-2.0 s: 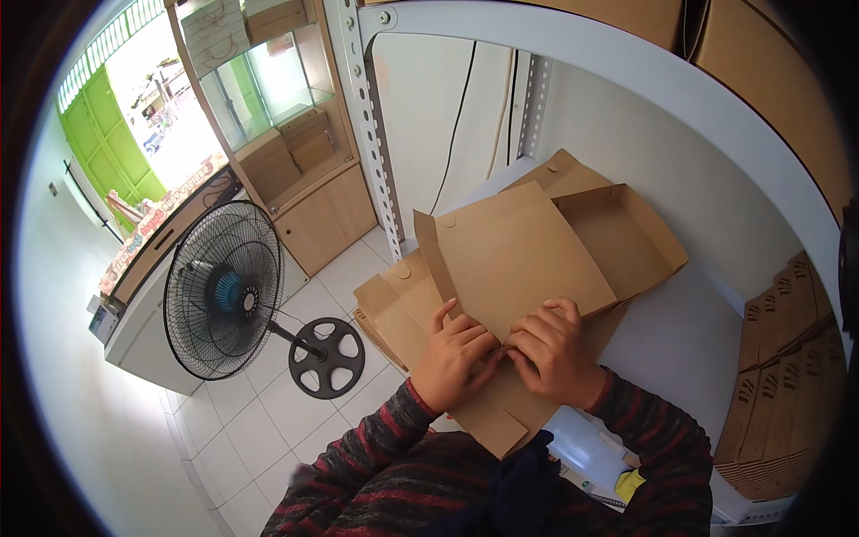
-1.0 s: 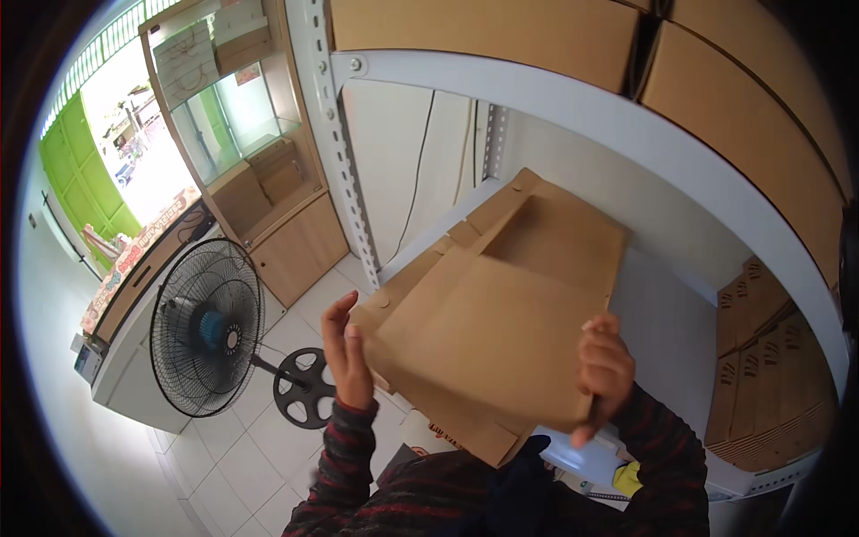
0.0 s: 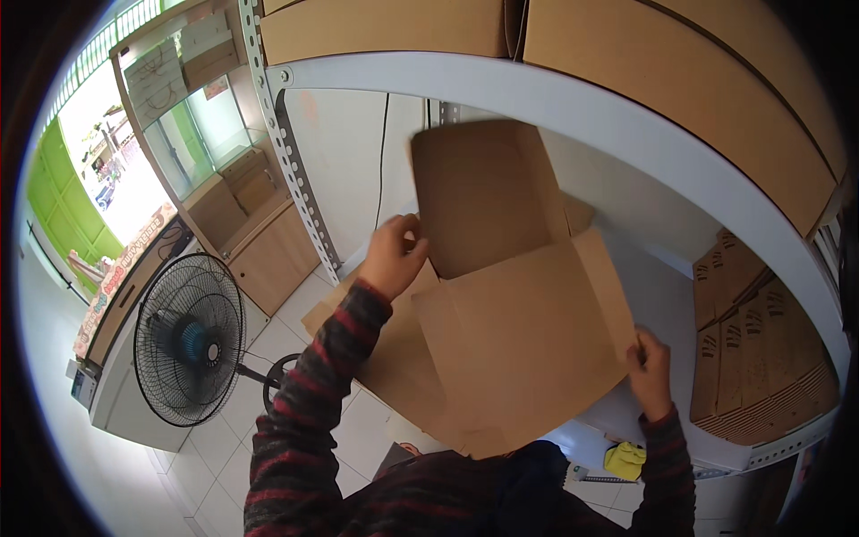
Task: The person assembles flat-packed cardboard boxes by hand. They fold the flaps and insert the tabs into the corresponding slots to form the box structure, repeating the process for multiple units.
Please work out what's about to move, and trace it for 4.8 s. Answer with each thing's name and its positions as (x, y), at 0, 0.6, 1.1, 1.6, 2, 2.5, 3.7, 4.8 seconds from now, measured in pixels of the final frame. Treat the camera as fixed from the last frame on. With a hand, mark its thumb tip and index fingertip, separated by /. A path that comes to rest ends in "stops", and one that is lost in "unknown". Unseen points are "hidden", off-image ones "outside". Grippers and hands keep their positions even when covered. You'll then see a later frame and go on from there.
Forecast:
brown cardboard box with hinged lid: (507, 289) (416, 282) (415, 284) (418, 278) (423, 280) (422, 269) (427, 278) (428, 276)
left hand: (425, 239)/(421, 235) (357, 322)/(325, 317) (482, 391)/(484, 362) (489, 346)/(484, 341) (481, 380)/(484, 343) (522, 332)/(524, 322) (501, 341)/(513, 329) (504, 342)/(518, 334)
right hand: (630, 344)/(628, 335) (534, 230)/(535, 227) (540, 360)/(532, 351) (517, 381)/(529, 363) (519, 377)/(513, 368) (522, 364)/(513, 356) (528, 357)/(532, 355) (530, 348)/(531, 345)

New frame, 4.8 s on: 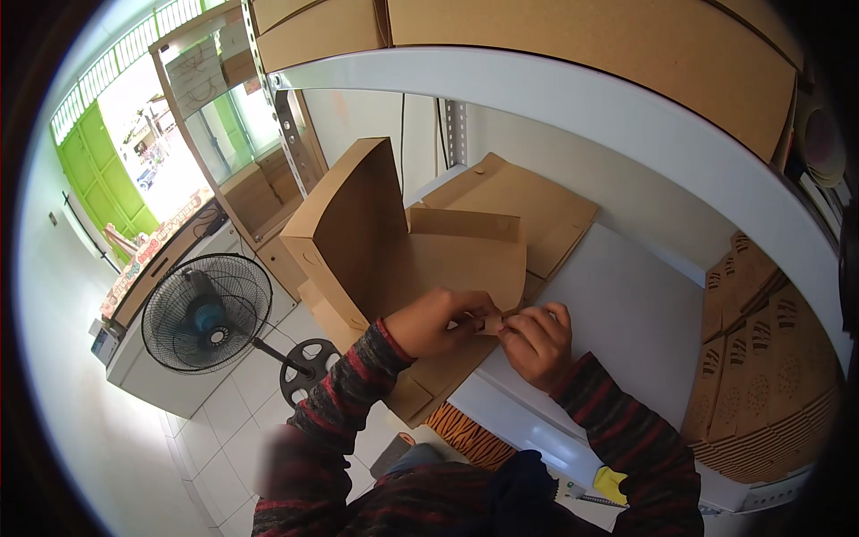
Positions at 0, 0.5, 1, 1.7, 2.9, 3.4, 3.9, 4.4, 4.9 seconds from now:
brown cardboard box with hinged lid: (407, 252) (397, 255) (398, 253) (399, 252) (404, 250) (444, 255) (456, 276) (433, 242) (462, 245)
left hand: (476, 325)/(491, 319) (466, 334)/(479, 322) (471, 335)/(472, 326) (471, 338)/(472, 330) (402, 315)/(384, 274) (304, 289)/(326, 271) (354, 388)/(367, 357) (371, 254)/(362, 227) (382, 245)/(390, 237)
right hand: (503, 336)/(504, 332) (495, 335)/(501, 323) (493, 333)/(499, 331) (491, 334)/(498, 338) (524, 308)/(527, 308) (631, 233)/(623, 222) (610, 170)/(596, 149) (524, 164)/(520, 128) (523, 241)/(538, 222)

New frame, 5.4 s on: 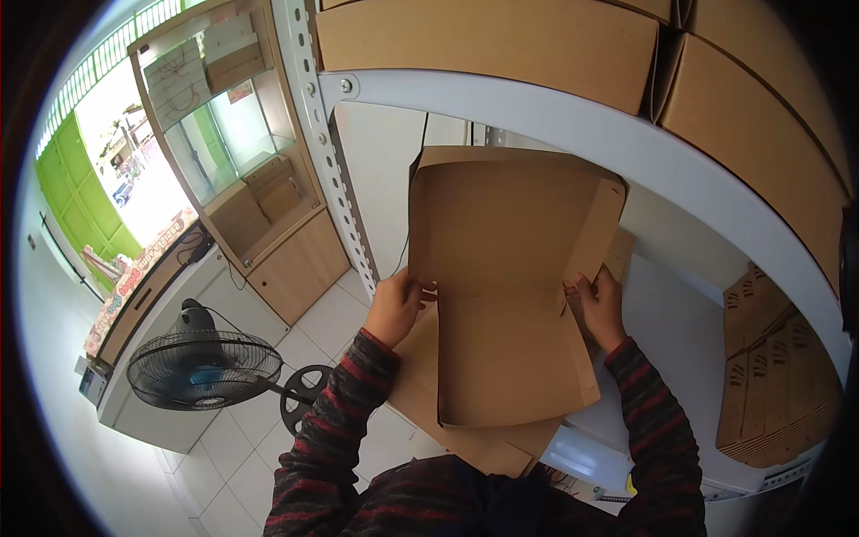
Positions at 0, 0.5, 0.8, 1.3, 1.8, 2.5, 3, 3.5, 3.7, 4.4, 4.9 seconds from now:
brown cardboard box with hinged lid: (510, 289) (516, 325) (515, 332) (513, 334) (499, 335) (498, 337) (498, 330) (516, 325) (549, 318) (689, 308) (694, 309)
left hand: (416, 282)/(429, 275) (427, 297)/(432, 265) (432, 304)/(435, 264) (408, 355)/(408, 322) (448, 411)/(434, 402) (436, 402)/(431, 394) (421, 382)/(411, 367) (455, 370)/(442, 349) (473, 381)/(463, 343) (493, 414)/(496, 370) (444, 408)/(445, 377)
right hand: (577, 276)/(576, 269) (569, 291)/(575, 287) (566, 290)/(572, 286) (577, 295)/(577, 281) (490, 410)/(487, 361) (488, 408)/(487, 362) (481, 417)/(485, 361) (582, 377)/(593, 344) (609, 396)/(614, 359) (730, 356)/(724, 350) (660, 340)/(672, 306)

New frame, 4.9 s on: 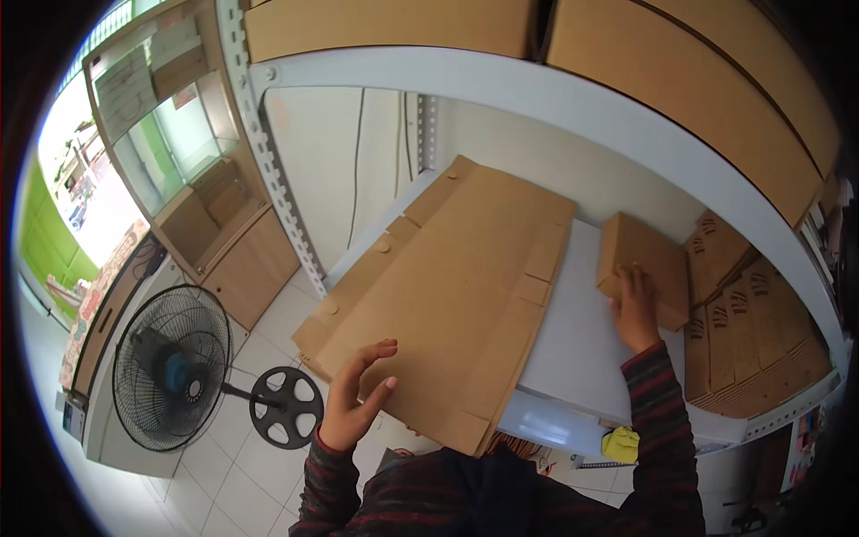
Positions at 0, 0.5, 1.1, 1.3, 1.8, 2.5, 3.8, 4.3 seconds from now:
flat brown cardboard box blank: (454, 289) (454, 289) (450, 306) (453, 306) (450, 310) (454, 317) (484, 304) (459, 312)
left hand: (395, 382)/(392, 352) (372, 391)/(351, 356) (376, 387)/(369, 371) (384, 390)/(376, 369) (372, 401)/(379, 377) (387, 407)/(374, 396) (383, 421)/(396, 366) (372, 399)/(384, 381)
right hand: (612, 302)/(621, 268) (544, 320)/(546, 273) (469, 454)/(459, 404) (476, 457)/(463, 421) (481, 450)/(481, 421) (483, 434)/(489, 407) (544, 385)/(548, 387) (501, 456)/(487, 450)

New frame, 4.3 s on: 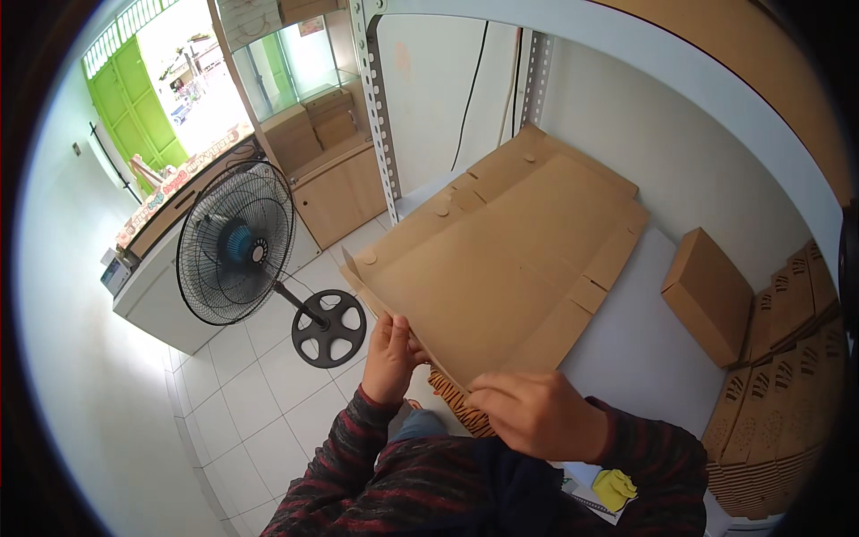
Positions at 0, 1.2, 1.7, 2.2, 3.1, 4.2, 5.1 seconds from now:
left hand: (395, 313)/(414, 306) (354, 274)/(364, 259) (473, 358)/(478, 338) (466, 355)/(469, 354) (360, 283)/(346, 266) (321, 270)/(364, 261) (407, 268)/(424, 249)
right hand: (485, 413)/(473, 397) (502, 392)/(495, 328) (500, 370)/(498, 338) (501, 355)/(502, 325) (489, 386)/(490, 382) (525, 438)/(513, 428) (590, 377)/(609, 356)

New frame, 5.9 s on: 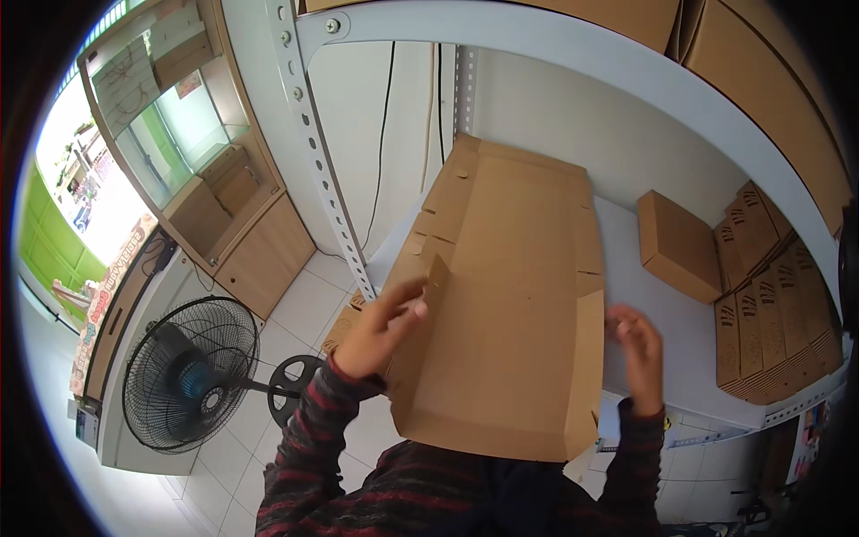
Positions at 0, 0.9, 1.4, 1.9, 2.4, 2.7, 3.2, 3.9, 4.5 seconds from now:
flat brown cardboard box blank: (507, 289) (515, 285) (502, 287) (507, 282) (526, 235) (527, 243) (535, 245) (530, 290) (519, 286)
left hand: (425, 309)/(427, 281) (490, 309)/(466, 265) (422, 350)/(403, 302) (398, 393)/(389, 360) (394, 344)/(349, 301) (447, 397)/(446, 356) (458, 375)/(430, 344) (407, 397)/(387, 360) (411, 398)/(392, 359)
right hand: (618, 326)/(614, 309) (553, 296)/(560, 272) (591, 244)/(597, 240) (591, 221)/(598, 219) (635, 229)/(635, 226) (625, 233)/(627, 228) (644, 235)/(652, 223) (613, 320)/(630, 320) (595, 310)/(617, 292)

